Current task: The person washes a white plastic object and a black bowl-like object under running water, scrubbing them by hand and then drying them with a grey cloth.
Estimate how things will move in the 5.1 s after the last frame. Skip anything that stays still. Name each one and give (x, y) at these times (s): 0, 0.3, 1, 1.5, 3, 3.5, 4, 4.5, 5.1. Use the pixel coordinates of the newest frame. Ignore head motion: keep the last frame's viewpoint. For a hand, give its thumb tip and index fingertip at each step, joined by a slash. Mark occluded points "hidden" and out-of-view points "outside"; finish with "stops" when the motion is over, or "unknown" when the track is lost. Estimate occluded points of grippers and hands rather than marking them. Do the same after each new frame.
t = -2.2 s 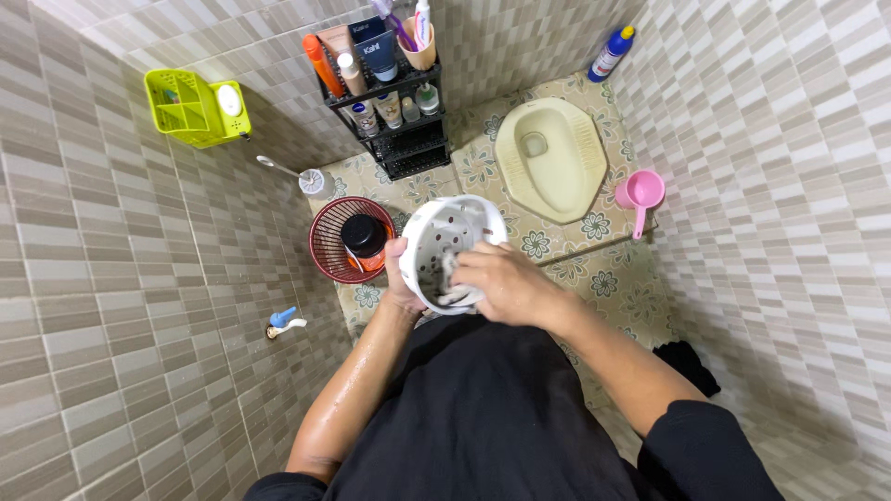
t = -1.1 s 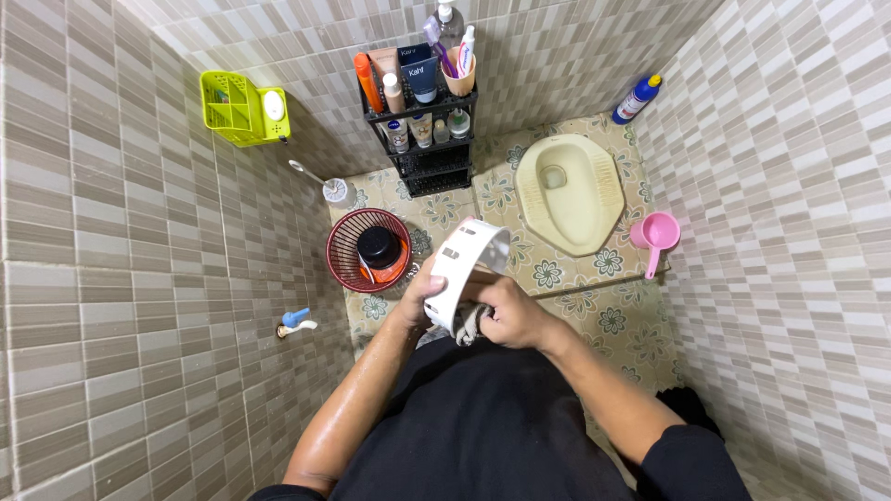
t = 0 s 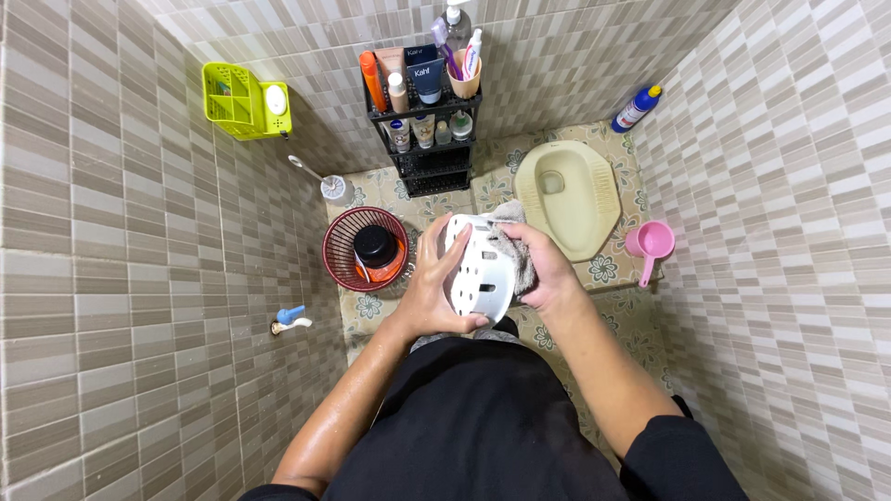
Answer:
white perforated steamer basket: (479, 270) (462, 248) (461, 233) (437, 225) (476, 285) (442, 252) (471, 270) (457, 252) (431, 235)
grey cloth: (518, 253) (482, 283) (526, 238) (514, 260) (477, 234) (508, 265) (481, 221) (497, 227) (517, 268)
left hand: (484, 320)/(467, 228) (461, 287)/(447, 209) (398, 239)/(400, 217) (375, 229)/(407, 220) (471, 302)/(468, 320) (394, 258)/(423, 269) (452, 265)/(463, 288) (423, 241)/(443, 263) (368, 226)/(399, 221)
right hand: (502, 228)/(480, 227) (473, 281)/(465, 253) (529, 217)/(501, 207) (530, 242)/(517, 230) (483, 225)/(478, 238) (514, 225)/(484, 225) (504, 229)/(485, 231) (506, 247)/(501, 205) (540, 273)/(522, 253)

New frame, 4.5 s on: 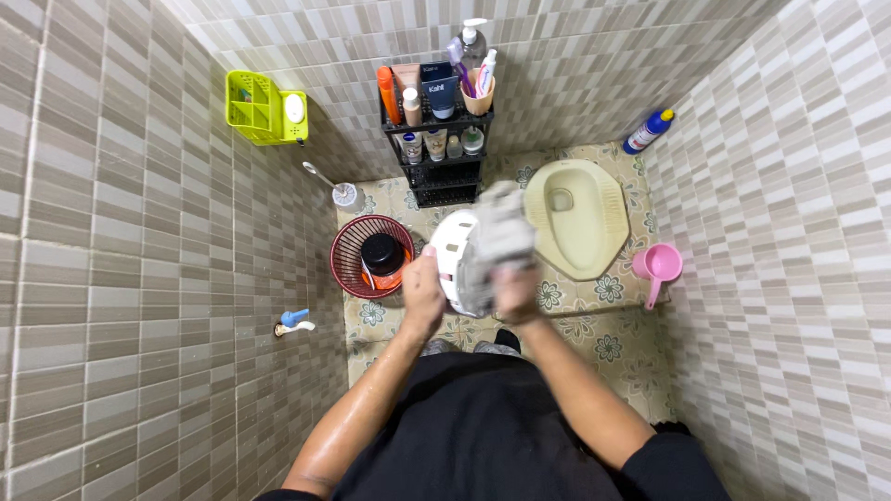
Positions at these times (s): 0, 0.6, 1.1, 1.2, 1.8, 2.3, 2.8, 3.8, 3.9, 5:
white perforated steamer basket: (459, 262) (434, 244) (424, 236) (420, 243) (444, 273) (456, 265) (468, 307) (427, 236) (424, 242) (468, 263)
grey cloth: (498, 239) (518, 280) (435, 281) (428, 303) (484, 227) (512, 256) (468, 256) (464, 250) (468, 256) (522, 242)
left hand: (427, 249)/(445, 272) (374, 232)/(404, 228) (374, 247)/(405, 241) (368, 243)/(398, 244) (397, 269)/(421, 292) (379, 276)/(422, 266) (426, 255)/(448, 272) (379, 244)/(408, 239) (378, 243)/(407, 237) (400, 232)/(434, 226)
right hand: (507, 259)/(504, 217) (540, 286)/(523, 266) (449, 328)/(421, 293) (457, 346)/(432, 317) (483, 234)/(473, 241) (506, 244)/(501, 226) (469, 287)/(472, 245) (441, 318)/(425, 289) (449, 326)/(438, 301) (514, 221)/(503, 215)

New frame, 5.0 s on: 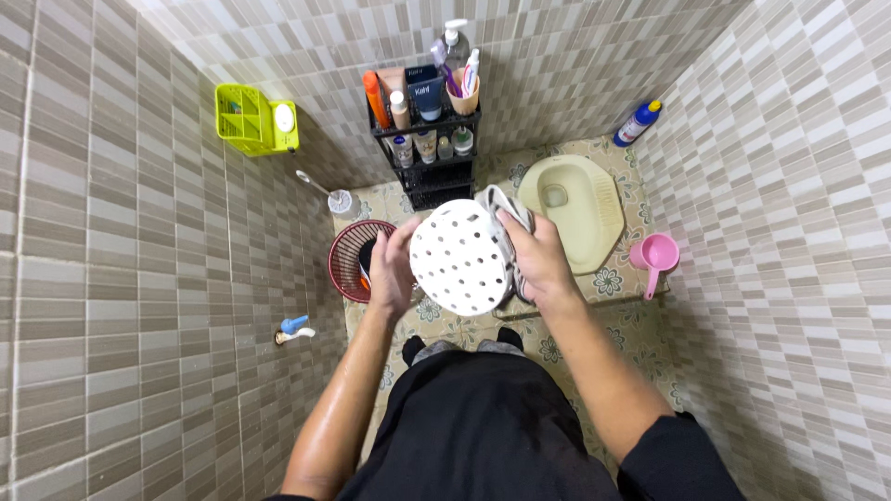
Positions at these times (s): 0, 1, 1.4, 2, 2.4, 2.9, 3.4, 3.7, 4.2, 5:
white perforated steamer basket: (459, 257) (442, 260) (437, 236) (451, 251) (455, 232) (454, 238) (436, 216) (418, 205) (436, 193) (405, 216)
grey cloth: (511, 234) (483, 270) (452, 281) (500, 258) (469, 267) (493, 259) (483, 254) (523, 228) (458, 274) (465, 270)
left hand: (390, 231)/(424, 224) (413, 230)/(447, 231) (409, 220)/(438, 218) (408, 226)/(444, 231) (428, 229)/(455, 224) (427, 238)/(454, 236) (400, 222)/(416, 220) (392, 217)/(391, 218) (381, 233)/(405, 232) (425, 242)/(425, 249)
right hand: (501, 214)/(490, 208) (470, 243)/(448, 233) (441, 290)/(438, 276) (485, 229)/(478, 217) (449, 277)/(461, 251) (482, 209)/(477, 211) (480, 250)/(474, 242) (523, 238)/(516, 230) (457, 283)/(451, 285) (468, 263)/(454, 254)

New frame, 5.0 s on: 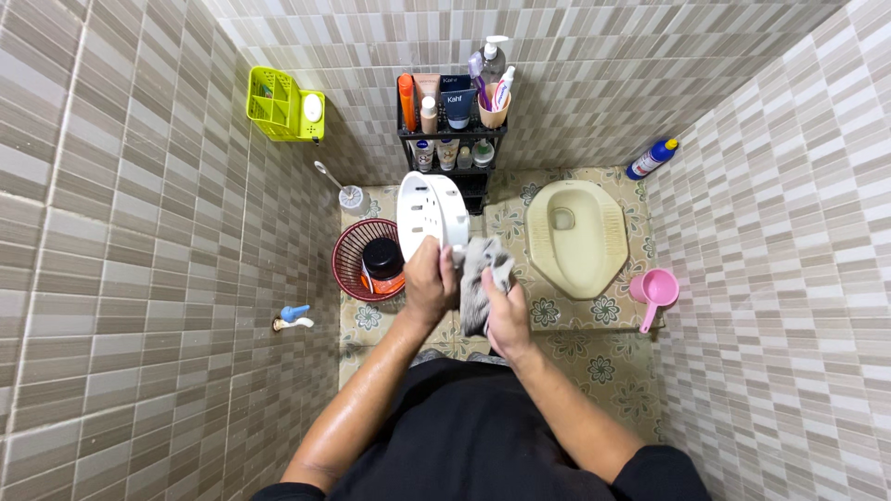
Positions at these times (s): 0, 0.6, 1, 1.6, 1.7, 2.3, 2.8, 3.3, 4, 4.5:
white perforated steamer basket: (433, 217) (443, 257) (438, 264) (445, 221) (445, 211) (465, 185) (468, 185) (466, 187) (466, 182) (462, 179)
grey cloth: (483, 278) (487, 321) (473, 318) (482, 257) (484, 251) (490, 254) (489, 257) (488, 259) (484, 266) (480, 270)
left hand: (449, 246)/(448, 252) (401, 259)/(415, 250) (400, 280)/(404, 272) (431, 235)/(433, 246) (434, 224)/(435, 235) (452, 180)/(452, 187) (454, 178)/(454, 184) (453, 177)/(451, 182) (455, 175)/(450, 182) (451, 183)/(445, 186)
right hand: (487, 272)/(474, 261) (479, 281)/(473, 288) (468, 285)/(467, 298) (483, 253)/(489, 241) (485, 250)/(491, 237) (489, 254)/(494, 246) (489, 257)/(495, 250) (489, 259)/(495, 252) (484, 266)/(489, 259) (485, 269)/(487, 263)

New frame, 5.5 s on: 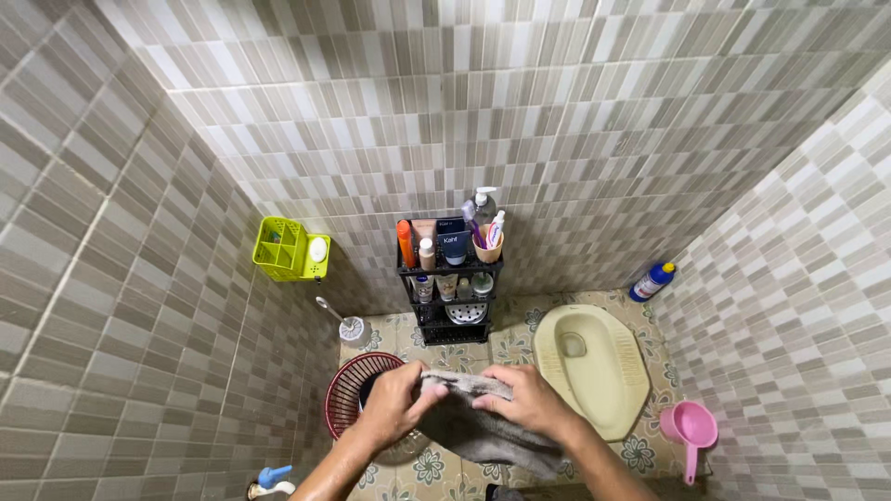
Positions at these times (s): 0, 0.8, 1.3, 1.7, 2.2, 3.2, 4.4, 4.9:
grey cloth: (480, 422) (420, 302) (385, 466) (349, 443) (334, 327) (335, 298) stops
black bowl-like pot: (369, 390) (369, 390) (369, 390) (369, 390) (369, 390) (374, 381) (352, 433) outside
left hand: (441, 391)/(422, 386) (307, 295)/(313, 271) (312, 453)/(331, 426) (294, 464)/(303, 457) (328, 321)/(314, 323) (368, 405)/(360, 410) (341, 463)/(331, 463) outside
right hand: (485, 401)/(484, 383) (526, 282)/(500, 256) (444, 408)/(421, 399) (383, 434)/(379, 431) (348, 313)/(348, 311) (382, 384)/(385, 381) (373, 421)/(379, 415) (295, 464)/(290, 455)

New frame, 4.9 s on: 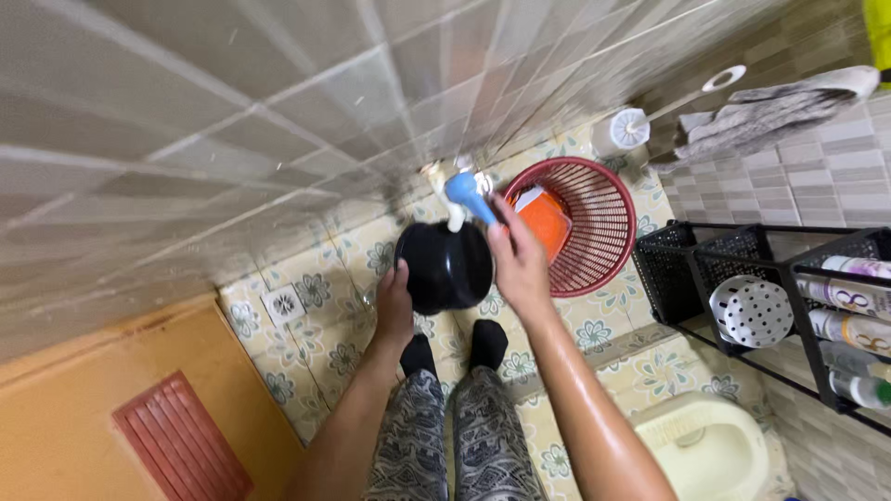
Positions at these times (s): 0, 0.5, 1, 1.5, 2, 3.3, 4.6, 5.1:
black bowl-like pot: (444, 266) (437, 246) (449, 272) (428, 269) (432, 251) (426, 246) (437, 283) (418, 267)
left hand: (400, 262)/(417, 260) (407, 252)/(422, 243) (432, 276)/(436, 284) (390, 269)/(404, 257) (382, 264)/(405, 248) (376, 260)/(403, 245) (426, 279)/(421, 293) (368, 272)/(386, 256)
right hand: (493, 229)/(496, 205) (490, 209)/(496, 185) (412, 217)/(432, 213) (427, 241)/(444, 213) (402, 290)/(417, 237) (405, 314)/(417, 253) (414, 241)/(418, 229) (450, 225)/(439, 226)

